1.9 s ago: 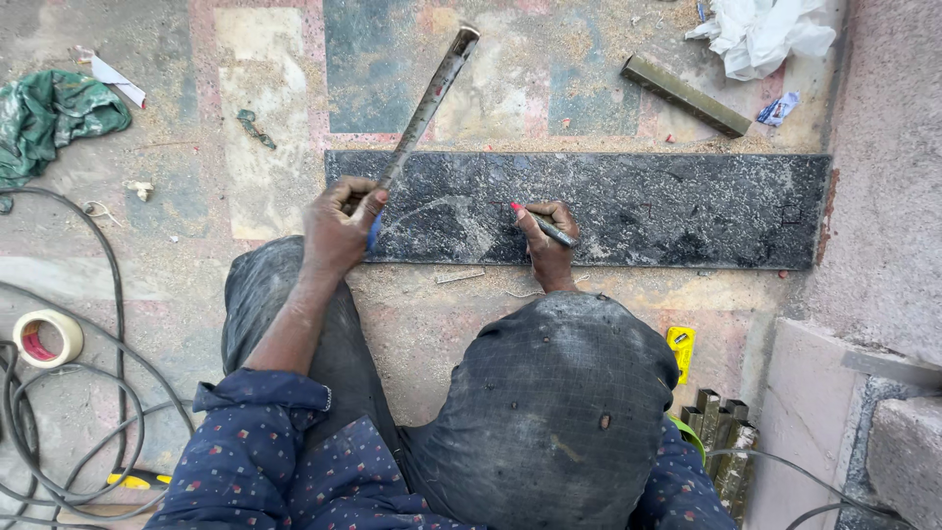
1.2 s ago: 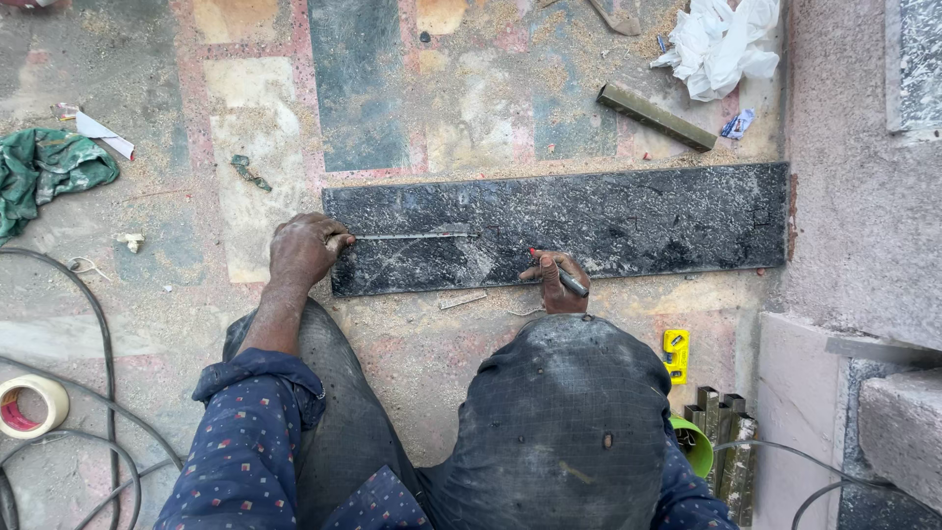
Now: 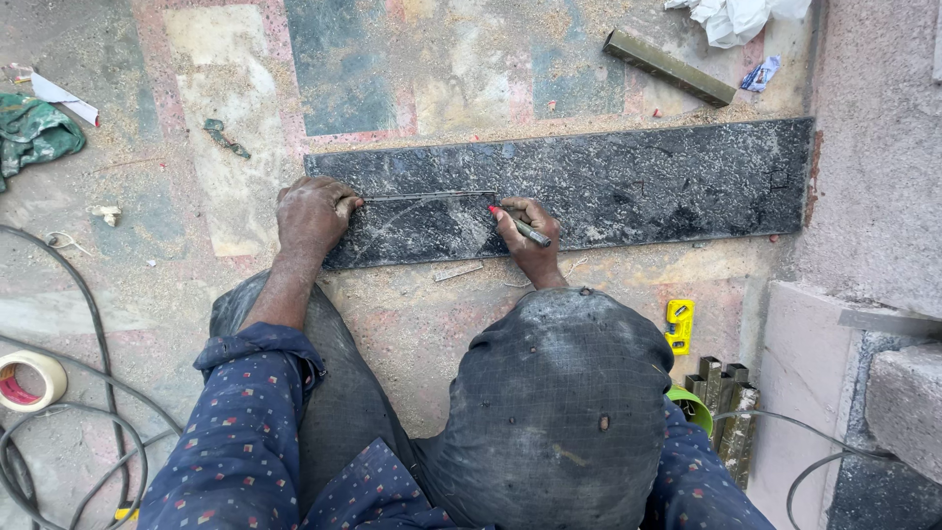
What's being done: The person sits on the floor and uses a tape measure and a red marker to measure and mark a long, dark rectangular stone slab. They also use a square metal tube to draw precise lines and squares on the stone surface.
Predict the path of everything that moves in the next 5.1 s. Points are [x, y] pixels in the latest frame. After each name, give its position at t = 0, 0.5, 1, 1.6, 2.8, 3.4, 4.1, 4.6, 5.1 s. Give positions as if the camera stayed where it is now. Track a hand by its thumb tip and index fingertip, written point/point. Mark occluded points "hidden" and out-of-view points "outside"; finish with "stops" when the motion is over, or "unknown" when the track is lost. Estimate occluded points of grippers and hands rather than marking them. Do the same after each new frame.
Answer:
red-tipped marker: [523, 227] [508, 221] [507, 222] [523, 220] [573, 255] [454, 291] [484, 257] stops
left hand: [359, 201]/[352, 198] [361, 204]/[353, 200] [362, 204]/[353, 201] [361, 205]/[352, 201] [341, 215]/[333, 212] [344, 218]/[336, 211] stops
right hand: [502, 213]/[504, 208] [490, 212]/[497, 210] [488, 212]/[495, 208] [501, 208]/[508, 210] [545, 263]/[555, 250] [437, 287]/[435, 292] [466, 243]/[471, 255] stops

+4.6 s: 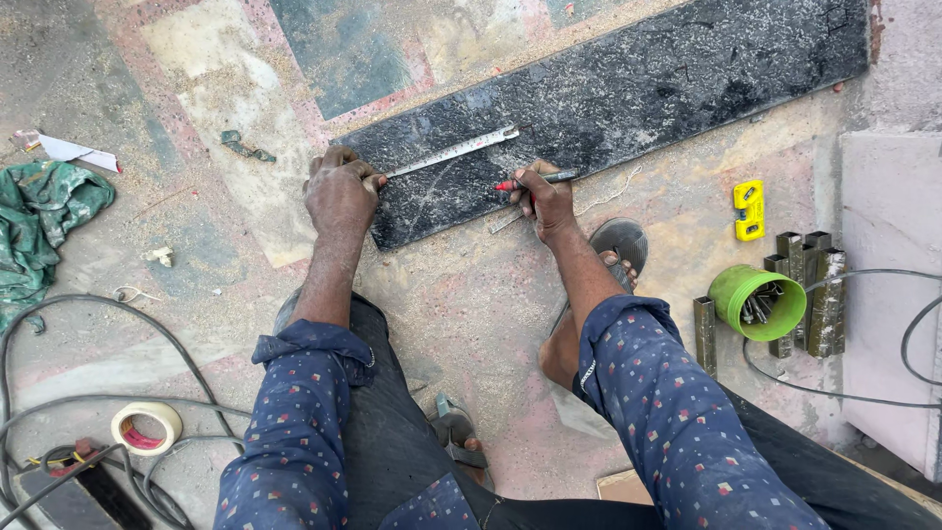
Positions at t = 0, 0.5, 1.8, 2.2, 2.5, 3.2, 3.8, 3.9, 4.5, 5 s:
red-tipped marker: [539, 180] [536, 177] [496, 172] [472, 169] [465, 169] [471, 161] [482, 159] stops
left hand: [387, 183]/[373, 179] [388, 181]/[373, 180] [384, 182]/[373, 177] [385, 183]/[375, 177] [388, 184]/[377, 180] [392, 185]/[380, 181] [398, 182]/[386, 177] [398, 179]/[386, 174] [365, 199]/[353, 196] [372, 192]/[362, 188]
right hand: [521, 172]/[525, 182] [516, 166]/[520, 176] [471, 166]/[470, 168] [444, 170]/[446, 172] [443, 171]/[439, 158] [453, 172]/[445, 161] [459, 168]/[449, 155] stops

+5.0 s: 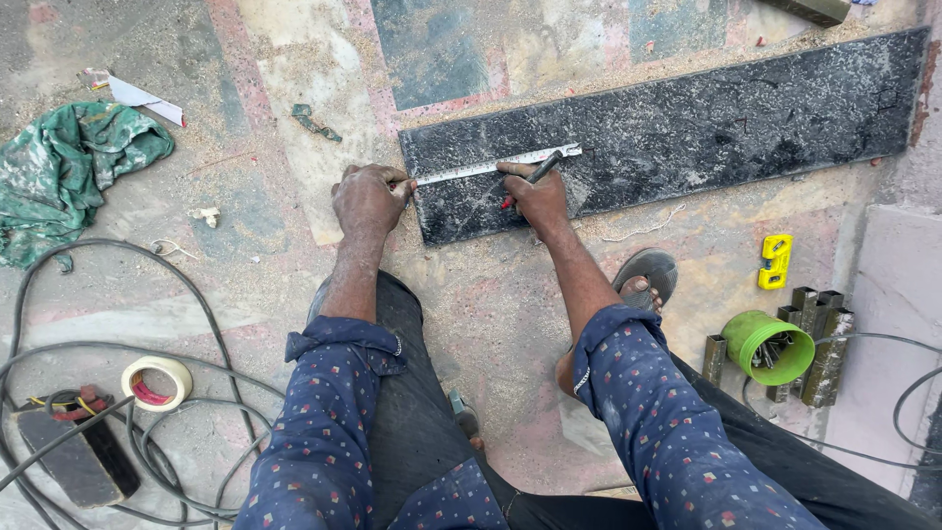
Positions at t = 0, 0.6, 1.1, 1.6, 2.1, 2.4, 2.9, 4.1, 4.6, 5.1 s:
red-tipped marker: [536, 175] [513, 184] [488, 198] [482, 197] [481, 199] [484, 200] [480, 202] [472, 203] [473, 205] [496, 200]
right hand: [509, 184]/[500, 168] [482, 186]/[481, 185] [461, 188]/[467, 188] [456, 190]/[459, 187] [455, 190]/[459, 187] [457, 192]/[461, 190] [453, 193]/[456, 190] [444, 198]/[449, 191] [447, 200]/[450, 194] [470, 197]/[475, 202]

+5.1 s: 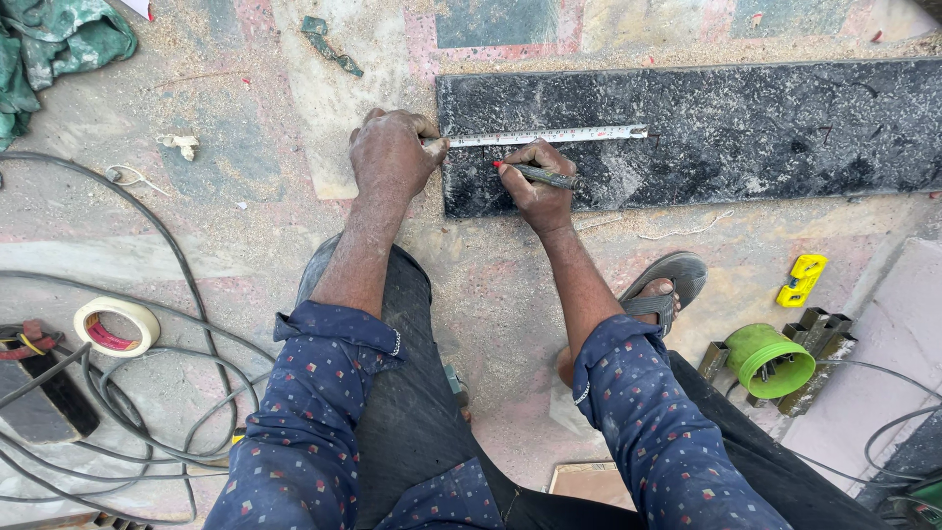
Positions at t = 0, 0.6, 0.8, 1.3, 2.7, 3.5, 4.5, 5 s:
red-tipped marker: [536, 174] [528, 171] [528, 171] [520, 168] [506, 176] [514, 175] [503, 177] [502, 178]
right hand: [507, 165]/[511, 170] [498, 160]/[503, 163] [497, 159]/[504, 161] [490, 157]/[498, 158] [476, 162]/[481, 157] [485, 162]/[492, 165] [474, 165]/[480, 156] [474, 165]/[479, 156]

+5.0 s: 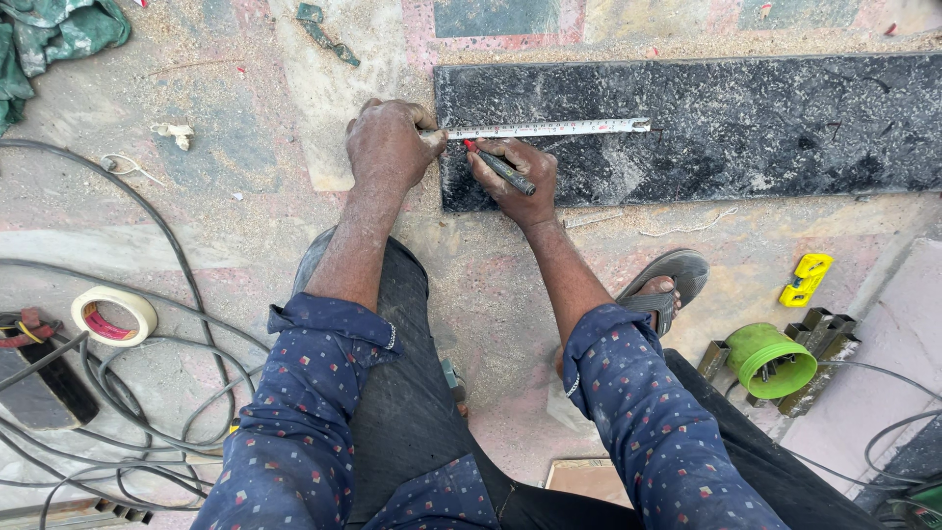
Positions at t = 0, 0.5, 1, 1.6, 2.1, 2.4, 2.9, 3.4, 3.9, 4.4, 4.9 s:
blue tape measure: [523, 130] [521, 130] [519, 121] [346, 122] [357, 110] [355, 108] [387, 110] [456, 159] stops
red-tipped marker: [500, 168] [502, 170] [527, 157] [511, 156] [505, 160] [506, 164] [538, 136] [546, 138] [512, 161] [503, 164] [501, 166]
left hand: [445, 141]/[431, 134] [445, 142]/[431, 135] [441, 138]/[425, 137] [325, 106]/[342, 105] [340, 92]/[356, 93] [341, 89]/[357, 91] [381, 96]/[400, 109] [458, 186]/[454, 196] [462, 192]/[457, 196] stops
right hand: [472, 155]/[477, 145] [474, 156]/[478, 151] [493, 145]/[498, 144] [483, 144]/[488, 136] [478, 147]/[480, 142] [479, 149]/[480, 146] [509, 124]/[512, 119] [520, 123]/[522, 120] [485, 141]/[493, 142] [478, 146]/[488, 145] [478, 148]/[485, 144]

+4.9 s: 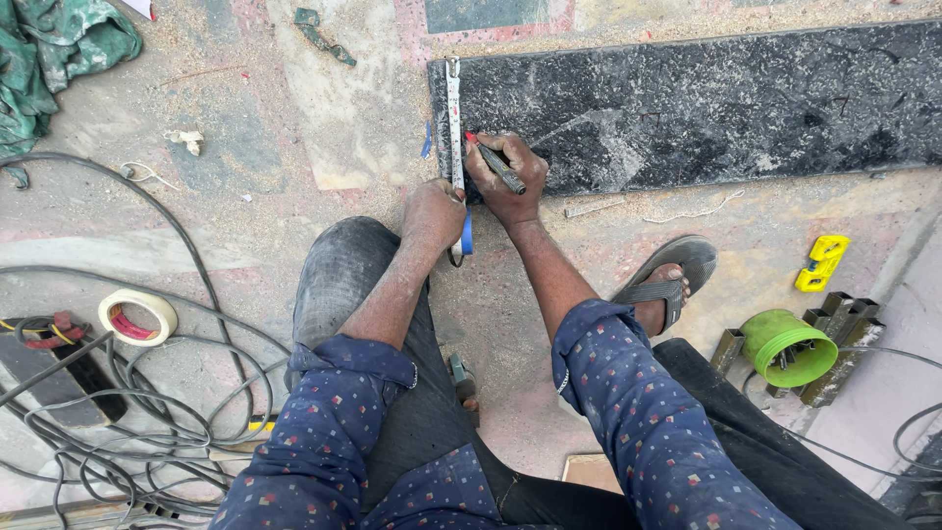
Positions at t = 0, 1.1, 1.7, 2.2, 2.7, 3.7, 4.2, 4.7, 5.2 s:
blue tape measure: [456, 165] [454, 166] [457, 164] [454, 162] [463, 160] [450, 140] [459, 177] [373, 70] [436, 46]
red-tipped marker: [497, 163] [491, 164] [495, 163] [497, 164] [588, 108] [625, 127] [494, 152] [668, 113] [572, 133]
left hand: [458, 195]/[456, 199] [459, 195]/[454, 204] [460, 197]/[458, 201] [461, 194]/[455, 201] [463, 188]/[456, 193] [461, 167]/[444, 170] [467, 184]/[464, 189] [373, 98]/[377, 99] [424, 80]/[425, 83]
right hand: [473, 147]/[481, 143] [467, 147]/[475, 141] [471, 144]/[482, 140] [472, 143]/[485, 143] [558, 78]/[560, 85] [605, 168]/[617, 116] [456, 182]/[460, 117] [659, 120]/[661, 96] [558, 148]/[539, 133]

